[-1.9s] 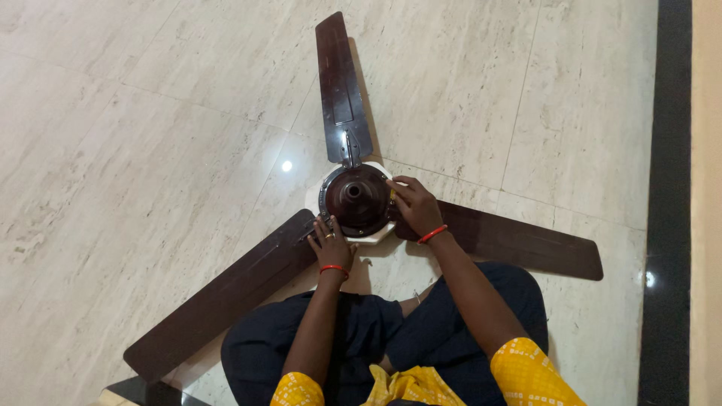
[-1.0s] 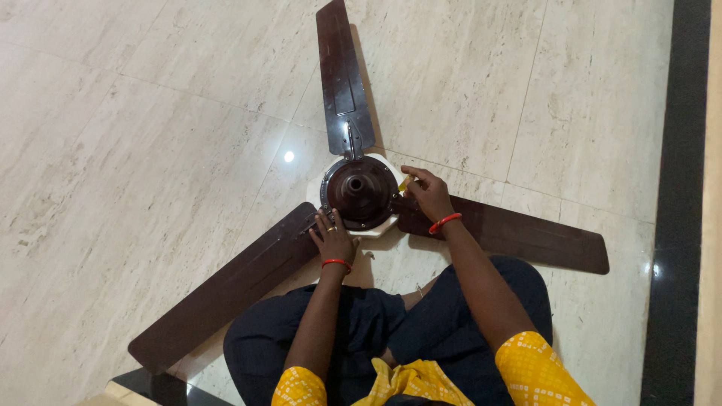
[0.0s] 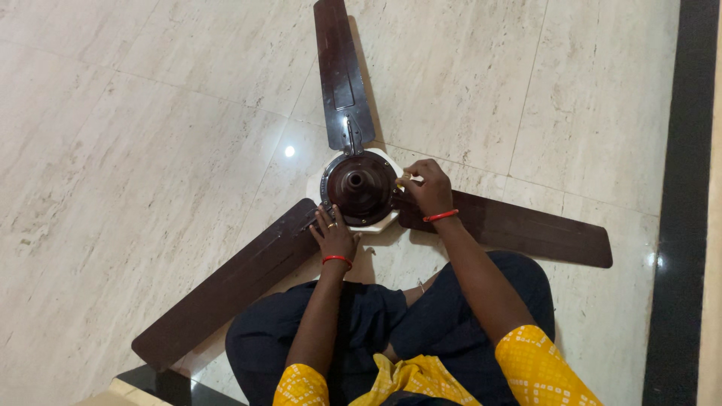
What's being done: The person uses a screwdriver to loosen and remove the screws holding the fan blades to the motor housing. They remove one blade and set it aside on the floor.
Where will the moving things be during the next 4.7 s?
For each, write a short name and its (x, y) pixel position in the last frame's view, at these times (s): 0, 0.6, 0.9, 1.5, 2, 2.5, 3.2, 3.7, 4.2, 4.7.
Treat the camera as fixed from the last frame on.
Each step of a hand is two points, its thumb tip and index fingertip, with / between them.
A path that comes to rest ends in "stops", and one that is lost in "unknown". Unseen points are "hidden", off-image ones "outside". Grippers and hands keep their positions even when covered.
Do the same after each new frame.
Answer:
right hand: (397, 180)/(406, 170) (400, 175)/(408, 172) (392, 180)/(413, 179) (405, 172)/(400, 168) (396, 174)/(413, 174) (407, 177)/(402, 166) (400, 173)/(409, 176) (404, 197)/(392, 186) (398, 178)/(414, 173) (399, 187)/(398, 174)

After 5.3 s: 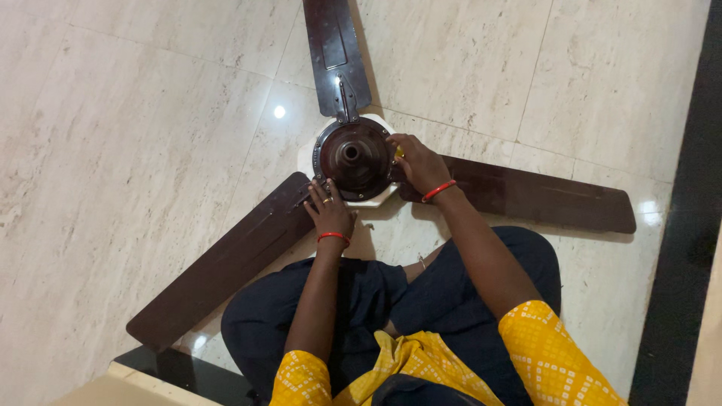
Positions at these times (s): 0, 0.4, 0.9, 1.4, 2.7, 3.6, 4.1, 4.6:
yellow-handled screwdriver: (398, 155) (402, 157) (395, 162) (402, 161) (458, 197) (412, 219) (409, 226) (408, 227)
dark brown fan blade: (521, 195) (521, 195) (521, 195) (521, 195) (521, 195) (500, 178) (499, 185) (499, 189)
left hand: (357, 211)/(327, 179) (359, 211)/(328, 179) (360, 213)/(331, 183) (361, 213)/(338, 183) (363, 218)/(365, 216) (376, 216)/(377, 207) (373, 218)/(363, 185) (366, 205)/(369, 199)
right hand: (396, 160)/(393, 141) (391, 158)/(404, 148) (394, 166)/(389, 147) (399, 164)/(403, 154) (464, 170)/(471, 161) (425, 177)/(425, 190) (423, 182)/(422, 192) (420, 184)/(417, 192)

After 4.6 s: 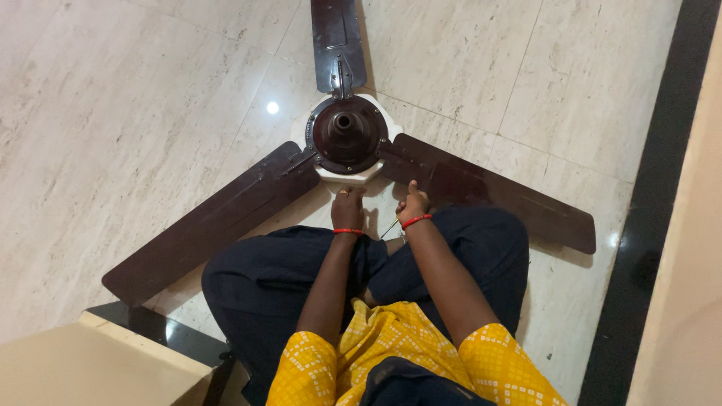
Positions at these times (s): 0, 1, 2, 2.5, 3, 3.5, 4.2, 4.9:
yellow-handled screwdriver: (397, 221) (404, 163) (416, 174) (416, 179) (416, 185) stops
dark brown fan blade: (490, 192) (497, 209) stops
left hand: (360, 196)/(364, 190) (359, 194)/(326, 178) (349, 194)/(323, 173) (243, 249)/(216, 231) (417, 305)/(423, 279) (460, 347)/(472, 317) (349, 231)/(334, 196) (357, 224)/(333, 181)
right hand: (414, 179)/(410, 187) (389, 155)/(389, 149) (380, 163)/(381, 162) (377, 169)/(377, 167) (380, 170)/(376, 168) (382, 173)/(375, 164) (374, 170)/(382, 167) (378, 166)/(382, 165)

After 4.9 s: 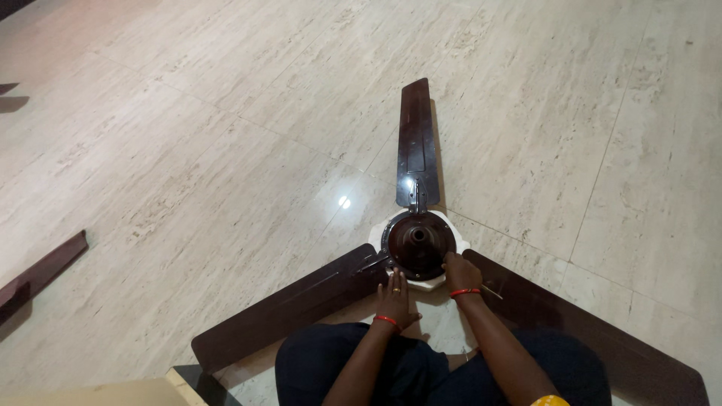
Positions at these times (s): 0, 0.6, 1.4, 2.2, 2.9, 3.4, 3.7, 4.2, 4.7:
yellow-handled screwdriver: (482, 286) (483, 287) (483, 283) (467, 252) (454, 247) (451, 250) (449, 248) (456, 249) (456, 248)
right hand: (443, 264)/(447, 263) (438, 266)/(449, 259) (439, 261)/(450, 261) (470, 248)/(476, 237) (453, 246)/(458, 235) (453, 251)/(454, 240) (453, 248)/(449, 235) (456, 244)/(467, 240) (461, 244)/(459, 235)

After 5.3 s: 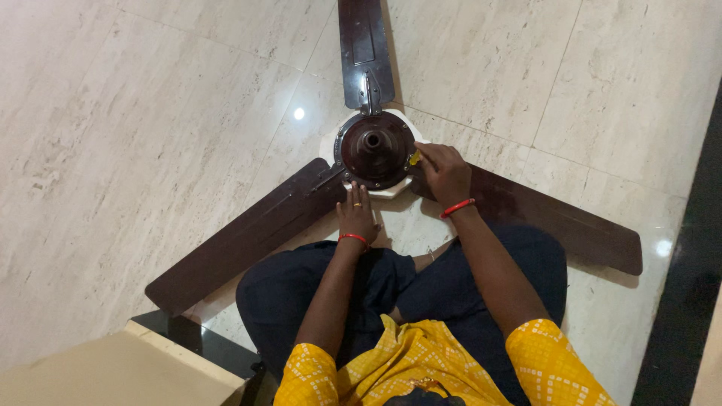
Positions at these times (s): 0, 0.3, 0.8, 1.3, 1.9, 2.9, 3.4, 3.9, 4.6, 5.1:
left hand: (381, 226)/(362, 186) (382, 226)/(364, 185) (382, 225)/(363, 184) (384, 225)/(363, 184) (385, 225)/(364, 184) (383, 222)/(365, 181) (387, 217)/(369, 182) (417, 161)/(414, 145) (422, 146)/(414, 135) (412, 159)/(415, 128)
right hand: (422, 157)/(419, 143) (426, 157)/(418, 144) (418, 158)/(415, 143) (419, 159)/(417, 147) (421, 156)/(420, 146) (424, 152)/(415, 137) (409, 149)/(427, 151) (421, 151)/(421, 141) (421, 149)/(422, 131) (420, 161)/(421, 119)

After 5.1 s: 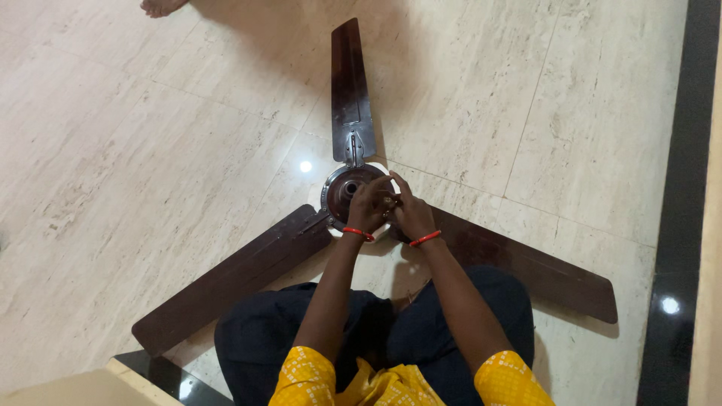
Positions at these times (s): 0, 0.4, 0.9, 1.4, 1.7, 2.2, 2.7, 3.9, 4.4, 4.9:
left hand: (388, 206)/(389, 178) (366, 234)/(347, 197) (366, 253)/(343, 220) stops
right hand: (396, 207)/(394, 171) (394, 206)/(386, 189) (391, 206)/(389, 190) (382, 206)/(388, 194) (382, 211)/(378, 191) (402, 192)/(411, 188) (390, 204)/(382, 187) (397, 198)/(399, 186) (379, 204)/(389, 196) (388, 206)/(387, 197)

